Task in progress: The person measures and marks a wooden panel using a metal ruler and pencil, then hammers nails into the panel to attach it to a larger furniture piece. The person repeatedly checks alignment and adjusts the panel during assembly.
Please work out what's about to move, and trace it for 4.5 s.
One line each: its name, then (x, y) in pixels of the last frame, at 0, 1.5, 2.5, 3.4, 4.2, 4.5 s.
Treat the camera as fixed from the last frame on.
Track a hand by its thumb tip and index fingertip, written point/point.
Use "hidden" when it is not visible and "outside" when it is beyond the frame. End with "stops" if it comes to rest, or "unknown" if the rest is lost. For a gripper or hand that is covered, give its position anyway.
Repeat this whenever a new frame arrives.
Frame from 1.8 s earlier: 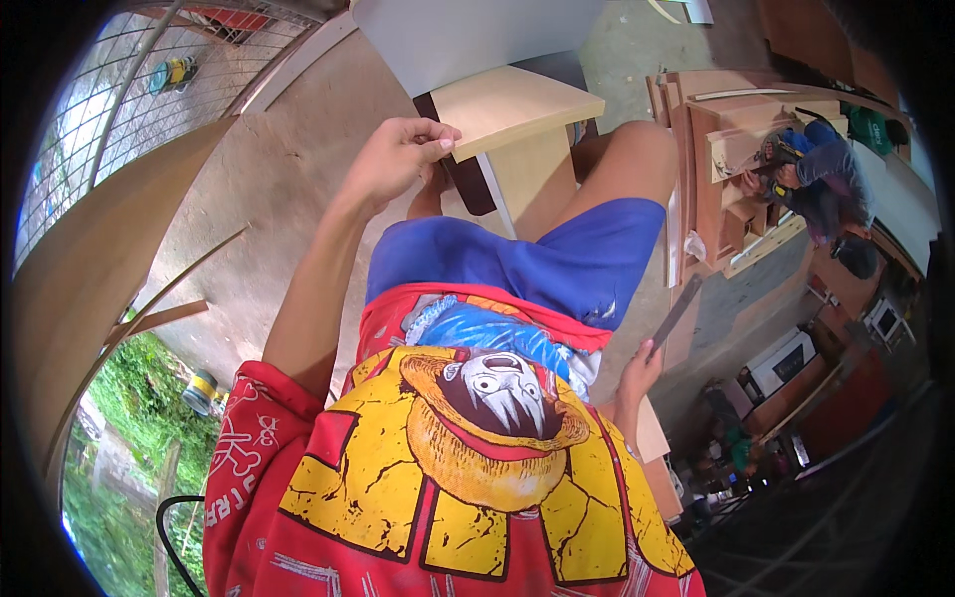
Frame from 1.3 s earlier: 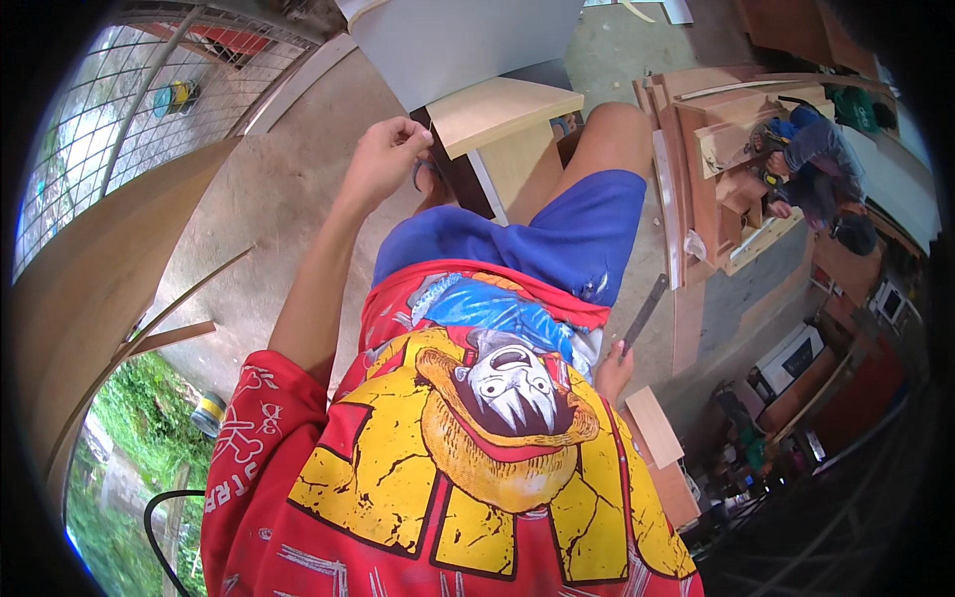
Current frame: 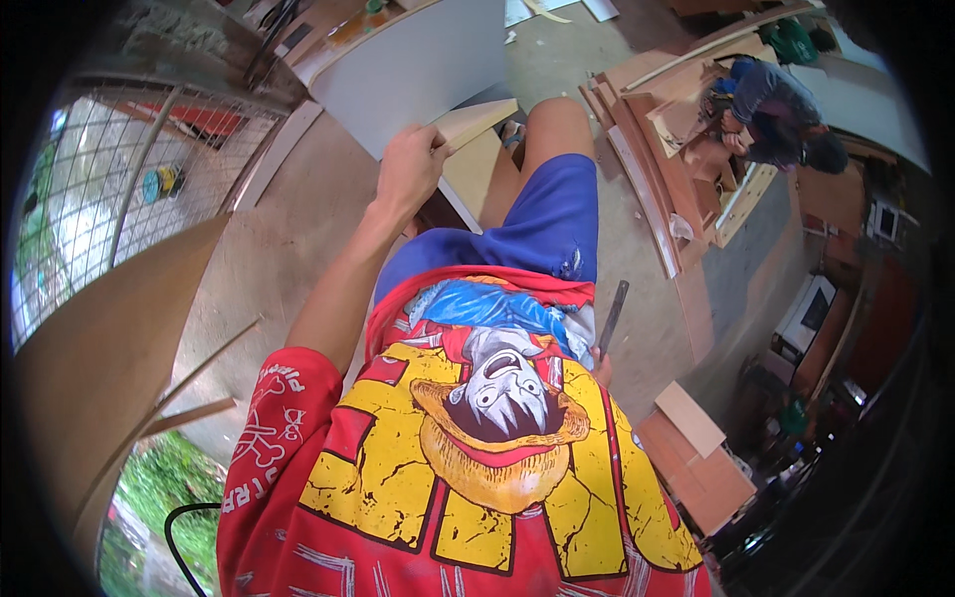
steel ruler: (612, 321) (693, 349) (578, 113) (483, 125) (474, 132) (473, 132)
left hand: (449, 146)/(439, 142) (472, 105)/(470, 93) (477, 121)/(478, 109) (459, 156)/(453, 129) stops
right hand: (595, 348)/(589, 352) (688, 367)/(683, 370) (613, 167)/(616, 132) (509, 117)/(512, 110) stops

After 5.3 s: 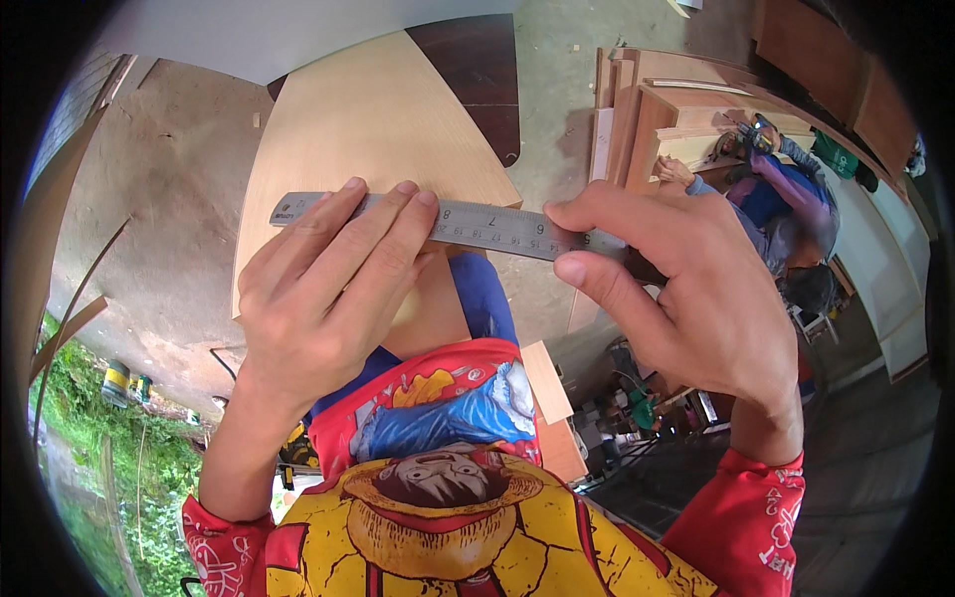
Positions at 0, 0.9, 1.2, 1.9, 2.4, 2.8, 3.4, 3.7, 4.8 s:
light wooden drawer: (385, 187) (385, 187) (385, 187) (385, 187) (385, 187) (385, 187) (368, 225) (380, 220) (308, 154)
steel ruler: (477, 227) (477, 220) (474, 223) (524, 126) (486, 197) (483, 199) (484, 195) (508, 208) (452, 150)
left hand: (410, 251)/(417, 196) (407, 252)/(419, 197) (401, 249)/(416, 197) (439, 249)/(401, 198) (458, 158)/(440, 175) (414, 177)/(440, 141) (424, 146)/(448, 112) (451, 140)/(462, 112) (358, 15)/outside
right hand: (573, 267)/(576, 228) (568, 259)/(572, 219) (564, 252)/(570, 214) (613, 208)/(611, 190) (519, 271)/(510, 268) (464, 281)/(472, 267) (426, 286)/(460, 262) (444, 279)/(477, 262) (385, 217)/(426, 209)

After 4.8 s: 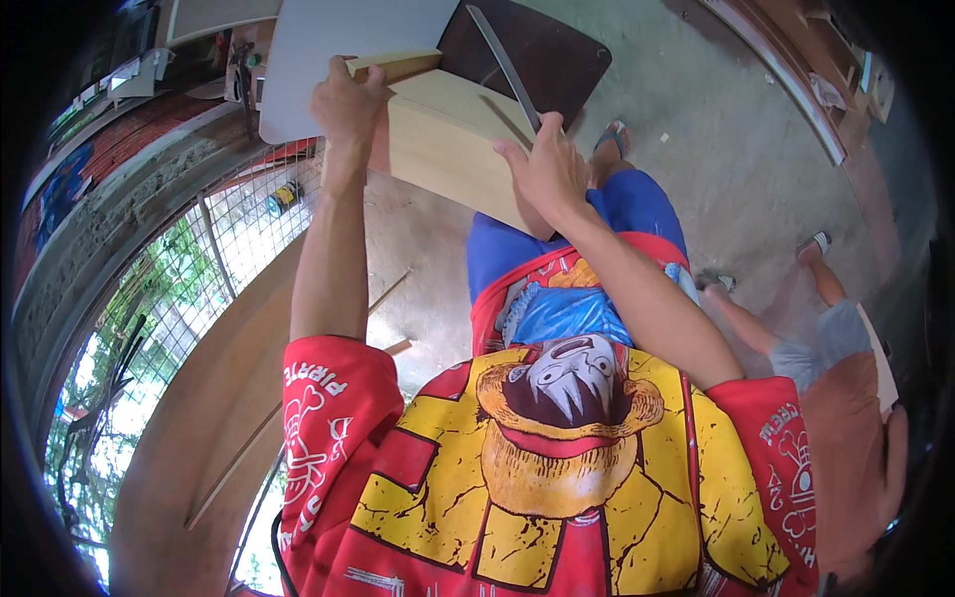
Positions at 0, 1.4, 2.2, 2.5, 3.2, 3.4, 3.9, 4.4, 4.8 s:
light wooden drawer: (448, 142) (500, 122) (492, 116) (495, 116) (498, 109) (503, 102) (533, 90) (547, 104) (545, 128)
steel ruler: (507, 72) (563, 62) (591, 65) (599, 67) (592, 58) (594, 51) (605, 62) (705, 158) (695, 202)
left hand: (377, 63)/(352, 67) (449, 50)/(439, 43) (415, 109)/(400, 100) (411, 126)/(396, 119) (406, 146)/(389, 134) (418, 139)/(409, 129) (428, 95)/(456, 94) (451, 84)/(470, 96) (446, 103)/(456, 120)
right hand: (497, 142)/(545, 125) (543, 119)/(584, 103) (569, 120)/(615, 109) (575, 119)/(621, 108) (578, 113)/(620, 105) (581, 112)/(624, 108) (588, 156)/(631, 124) (667, 140)/(668, 161) (666, 189)/(656, 190)

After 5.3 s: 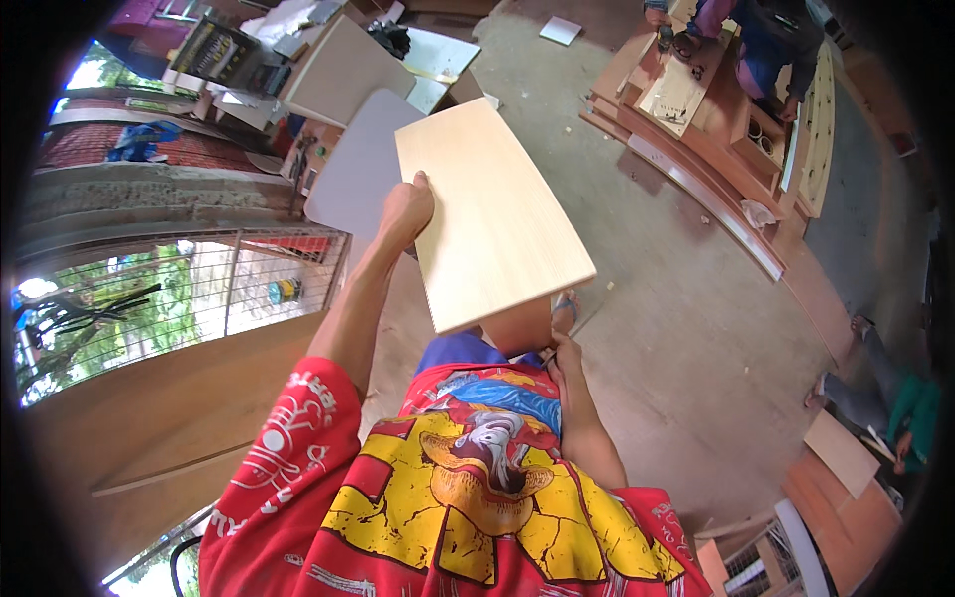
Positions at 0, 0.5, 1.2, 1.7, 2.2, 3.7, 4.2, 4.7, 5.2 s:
light wooden drawer: (489, 227) (473, 252) (463, 233) (522, 201) (547, 225) (519, 231) (487, 230) (509, 238) (523, 248)
steel ruler: (611, 290) (593, 220) (575, 200) (552, 265) (528, 331) (539, 244) (584, 320) (600, 381) (393, 325)
claw hammer: (292, 166) (292, 166) (292, 166) (292, 166) (292, 166) (292, 166) (292, 166) (292, 166) (312, 168)
left hand: (418, 171)/(416, 202) (424, 197)/(399, 231) (389, 211)/(403, 215) (428, 190)/(440, 199) (434, 192)/(446, 207) (424, 245)/(439, 251) (433, 247)/(420, 223) (441, 265)/(435, 233) (315, 198)/(305, 189)
right hand: (549, 326)/(545, 325) (576, 217)/(551, 226) (489, 249)/(511, 224) (509, 269)/(521, 243) (519, 284)/(539, 256) (480, 315)/(501, 291) (538, 346)/(557, 336) (544, 409)/(556, 417) (377, 381)/(392, 386)

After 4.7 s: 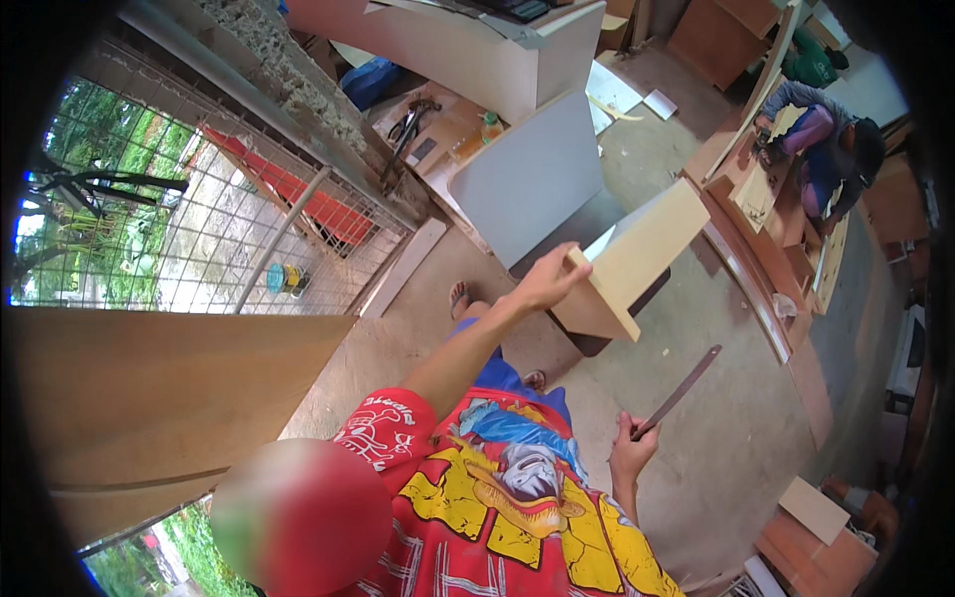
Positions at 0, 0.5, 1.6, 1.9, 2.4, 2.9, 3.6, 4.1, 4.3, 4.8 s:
light wooden drawer: (627, 266) (624, 297) stops
steel ruler: (676, 393) (563, 297) (330, 238) (424, 329) (543, 224) (574, 253) (588, 273) stops
claw hammer: (403, 142) (422, 158) (429, 115) (586, 284) (647, 419) (655, 342) (648, 289) (638, 293) (642, 290) (639, 303)
left hand: (584, 268)/(572, 243) (417, 184)/(409, 172) (356, 237)/(376, 281) (447, 355)/(439, 357) (575, 246)/(562, 243) (606, 260)/(608, 256) (608, 271)/(625, 260) stops
right hand: (623, 415)/(632, 424) (546, 341)/(556, 350) (404, 306)/(430, 293) (628, 326)/(636, 269) (650, 402)/(665, 385) (631, 296)/(656, 298) (634, 275)/(646, 280) (630, 281)/(650, 278) (626, 274)/(648, 269) (623, 280)/(653, 269)

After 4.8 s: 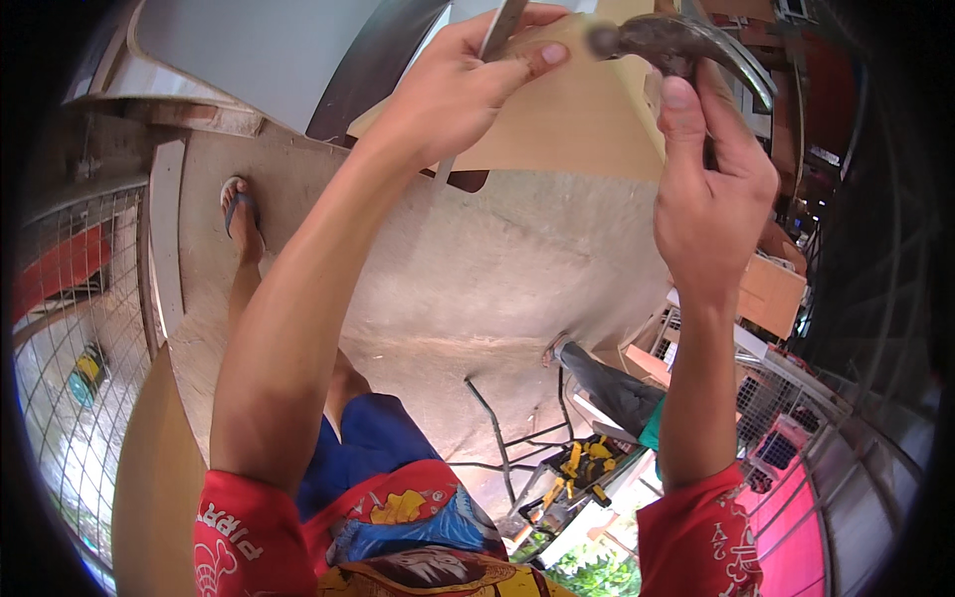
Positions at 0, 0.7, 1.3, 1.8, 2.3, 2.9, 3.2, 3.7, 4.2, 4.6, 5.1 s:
steel ruler: (486, 57) (488, 24) (485, 39) (489, 32) (514, 24) (521, 26) (546, 120) (522, 147) (464, 167) (479, 169) (499, 171)
claw hammer: (698, 119) (705, 157) (701, 166) (690, 166) (705, 222) (677, 218) (693, 227) (698, 219) (699, 204) (705, 241) (702, 235)
left hand: (572, 44)/(550, 24) (565, 0)/(543, 33) outside/(541, 34) (580, 6)/(544, 43) (603, 67)/(552, 25) (546, 64)/(596, 18) (504, 111)/(600, 70) (460, 131)/(605, 77) (441, 135)/(523, 120) (457, 145)/(512, 144) (502, 158)/(518, 163)
right hand: (675, 75)/(697, 52) (666, 94)/(675, 74) (658, 104)/(661, 94) (674, 111)/(669, 97) (696, 158)/(696, 139) (669, 136)/(675, 118) (682, 146)/(674, 134) (692, 142)/(678, 139) (669, 134)/(658, 122) (686, 176)/(678, 169) (690, 171)/(682, 163)

